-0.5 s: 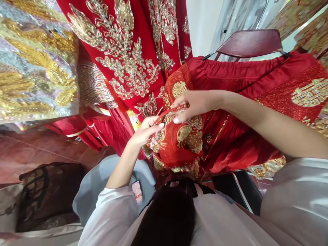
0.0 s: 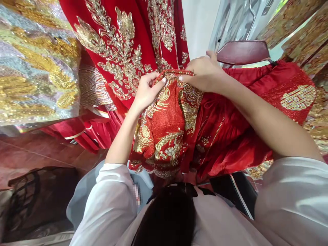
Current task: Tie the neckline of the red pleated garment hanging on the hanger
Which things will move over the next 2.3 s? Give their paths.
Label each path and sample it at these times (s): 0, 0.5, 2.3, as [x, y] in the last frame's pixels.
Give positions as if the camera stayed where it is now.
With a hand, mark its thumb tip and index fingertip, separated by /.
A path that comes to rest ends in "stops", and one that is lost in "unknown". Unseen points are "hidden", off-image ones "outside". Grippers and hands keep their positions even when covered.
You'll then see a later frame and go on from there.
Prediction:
red pleated garment with gold embroidery: [210, 120] [217, 118] [222, 115]
left hand: [165, 81]/[162, 84] [184, 71]/[193, 80] [217, 66]/[213, 67]
right hand: [180, 79]/[191, 83] [190, 82]/[198, 90] [215, 84]/[207, 101]

